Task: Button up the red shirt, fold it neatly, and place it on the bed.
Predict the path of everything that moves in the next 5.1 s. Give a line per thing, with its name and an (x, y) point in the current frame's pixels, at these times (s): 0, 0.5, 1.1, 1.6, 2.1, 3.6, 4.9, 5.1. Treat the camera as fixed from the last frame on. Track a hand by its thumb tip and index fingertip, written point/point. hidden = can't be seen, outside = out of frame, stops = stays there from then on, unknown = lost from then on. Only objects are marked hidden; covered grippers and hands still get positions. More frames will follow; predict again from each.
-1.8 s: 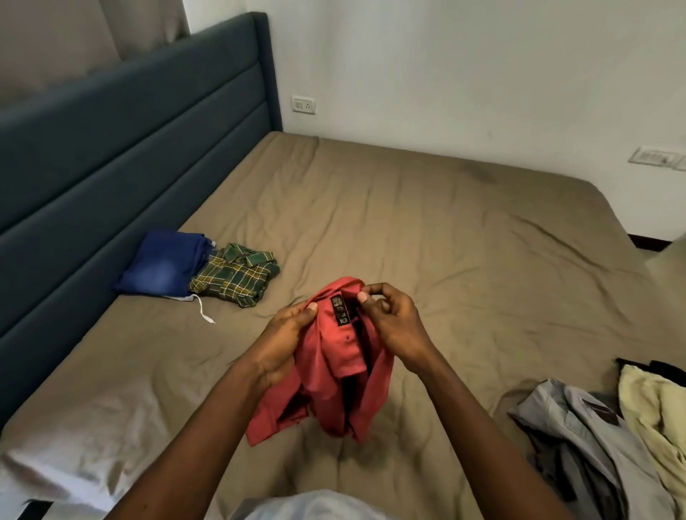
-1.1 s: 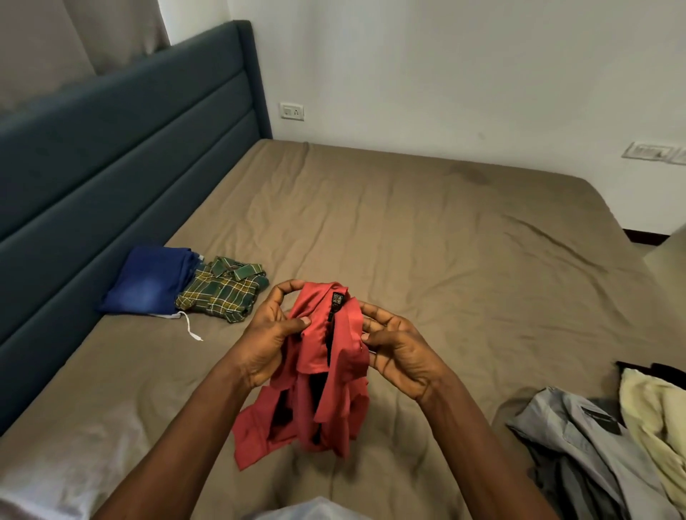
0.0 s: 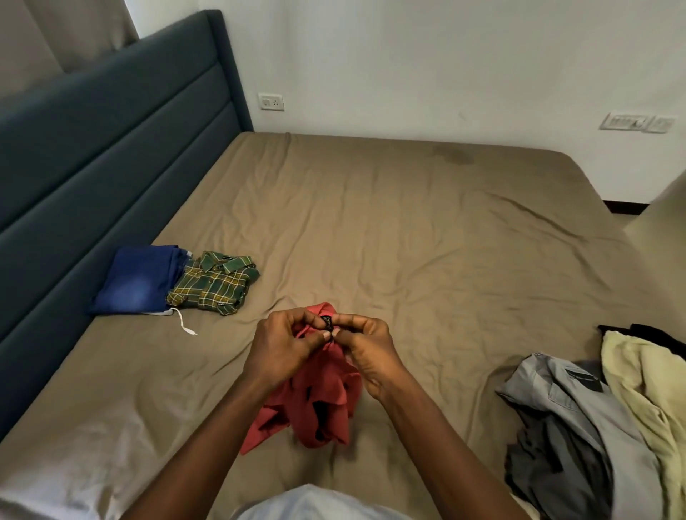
red button-up shirt: (316, 388) (304, 399) (297, 425) (297, 424) (300, 418) (280, 403) (101, 395) (100, 384)
left hand: (329, 335)/(323, 330) (292, 329)/(286, 329) (311, 383)/(309, 382) (307, 374)/(314, 374) (310, 374)/(318, 371) (278, 346)/(293, 357) (131, 291)/(132, 277) (91, 265)/(134, 264)
right hand: (333, 336)/(329, 324) (341, 382)/(359, 393) (318, 380)/(320, 382) (316, 378)/(315, 373) (335, 368)/(323, 364) (283, 422)/(250, 403) (108, 255)/(118, 259) (131, 262)/(118, 266)

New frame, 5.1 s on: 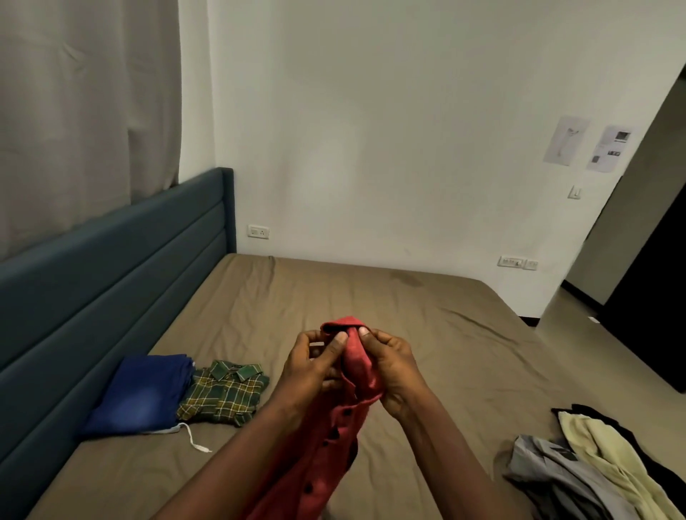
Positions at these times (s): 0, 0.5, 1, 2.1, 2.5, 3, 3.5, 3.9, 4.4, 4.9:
red button-up shirt: (330, 423) (324, 431) (318, 426) (359, 385) (375, 372) (368, 327) (352, 269) (319, 253) (278, 240) (253, 242)
left hand: (342, 334)/(336, 338) (300, 344)/(301, 343) (283, 367)/(303, 351) (343, 342)/(340, 305) (365, 310)/(359, 270) (335, 278)/(334, 238) (347, 184)/(347, 182) (318, 133)/(299, 119) (298, 63)/(278, 89) (209, 67)/(163, 85)
right hand: (357, 333)/(345, 337) (347, 327)/(347, 334) (372, 345)/(363, 325) (416, 326)/(418, 317) (399, 282)/(383, 292) (398, 246)/(394, 232) (386, 198)/(376, 223) (386, 191)/(372, 193) (294, 242)/(338, 192) (404, 109)/(389, 117)

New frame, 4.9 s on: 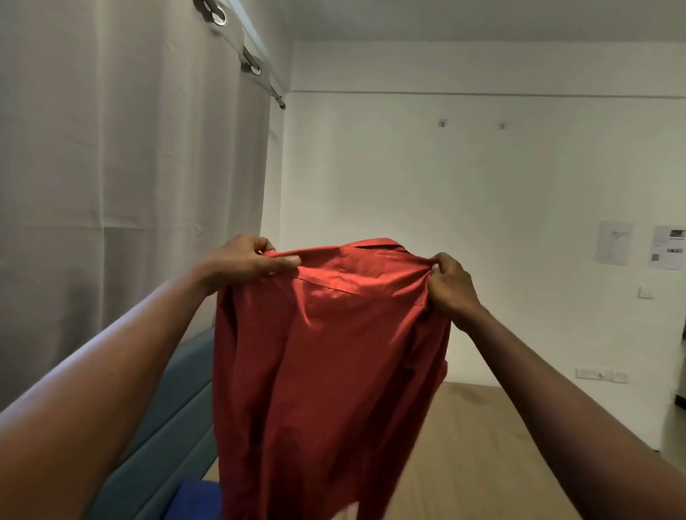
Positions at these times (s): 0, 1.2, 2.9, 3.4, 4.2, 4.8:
red button-up shirt: (322, 375) outside outside outside outside outside
left hand: (300, 261)/(270, 271) outside (307, 513)/(309, 503) outside outside outside
right hand: (434, 265)/(423, 270) outside outside outside outside outside

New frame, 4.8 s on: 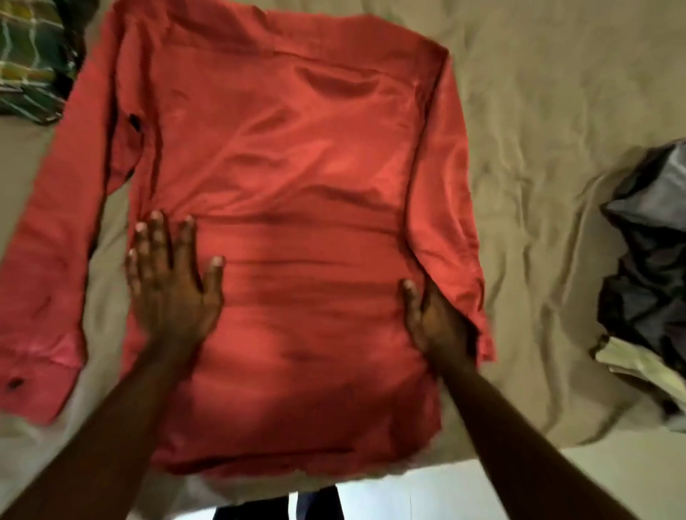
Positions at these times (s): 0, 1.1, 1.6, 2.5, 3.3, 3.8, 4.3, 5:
red button-up shirt: (295, 241) (293, 274) (300, 265) (297, 239) (272, 235) (234, 232) (237, 232) (256, 231)
left hand: (216, 261)/(185, 223) outside/(331, 505) (396, 283)/(390, 271) (318, 101)/(327, 107) (368, 221)/(355, 220) (304, 237)/(291, 225) (293, 271)/(289, 235) outside/(146, 10)
right hand: (411, 280)/(430, 260) (374, 516)/(361, 490) (460, 311)/(491, 294) (311, 216)/(323, 196) (377, 403)/(381, 354) (307, 401)/(336, 374) (277, 374)/(287, 382) (327, 83)/(332, 45)

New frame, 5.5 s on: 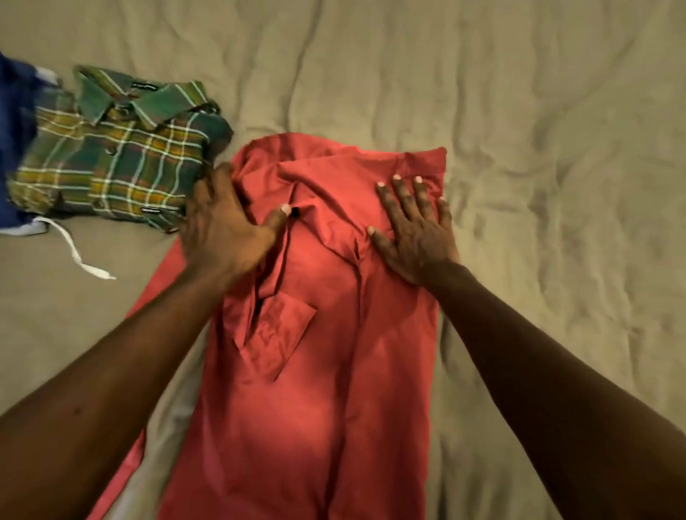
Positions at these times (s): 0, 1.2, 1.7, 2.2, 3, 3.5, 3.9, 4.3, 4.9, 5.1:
red button-up shirt: (316, 338) (306, 363) (306, 374) (316, 378) (312, 377) (314, 366) (321, 361) (326, 358) (324, 369) (323, 365)
left hand: (285, 210)/(224, 176) (294, 364)/(285, 286) (339, 391)/(321, 404) (338, 383)/(323, 347) (321, 430)/(325, 417) (336, 450)/(302, 400) outside/(322, 484) (335, 398)/(307, 328) (394, 362)/(392, 310) (287, 295)/(265, 268)
right hand: (374, 231)/(385, 187) (344, 277)/(354, 271) (381, 300)/(367, 320) (384, 336)/(367, 344) (346, 435)/(332, 418) (371, 462)/(375, 456) (359, 507)/(359, 472) outside (345, 286)/(355, 247) (353, 263)/(369, 219)

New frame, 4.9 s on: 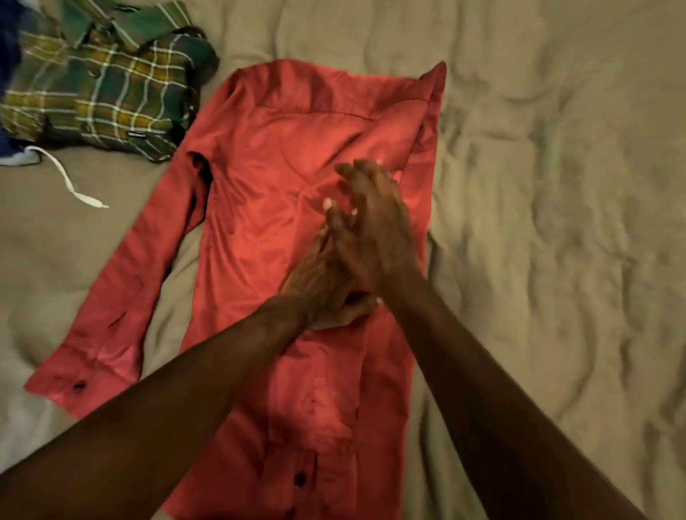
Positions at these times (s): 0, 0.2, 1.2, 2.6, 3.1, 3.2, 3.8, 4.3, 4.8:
red button-up shirt: (311, 289) (312, 292) (324, 270) (341, 344) (353, 332) (355, 333) (370, 298) (349, 301) (346, 317)
left hand: (381, 288)/(381, 238) (273, 216)/(252, 191) (312, 207)/(315, 199) (314, 489)/(314, 474) (301, 448)/(289, 440) (323, 398)/(303, 358) (384, 310)/(337, 243) (396, 302)/(403, 313) (338, 414)/(308, 335)
right hand: (329, 201)/(341, 166) (344, 194)/(361, 151) (403, 169)/(395, 174) (321, 387)/(342, 417) (349, 377)/(358, 385) (399, 314)/(405, 303) (519, 179)/(517, 134) (445, 191)/(436, 209) (326, 391)/(327, 361)

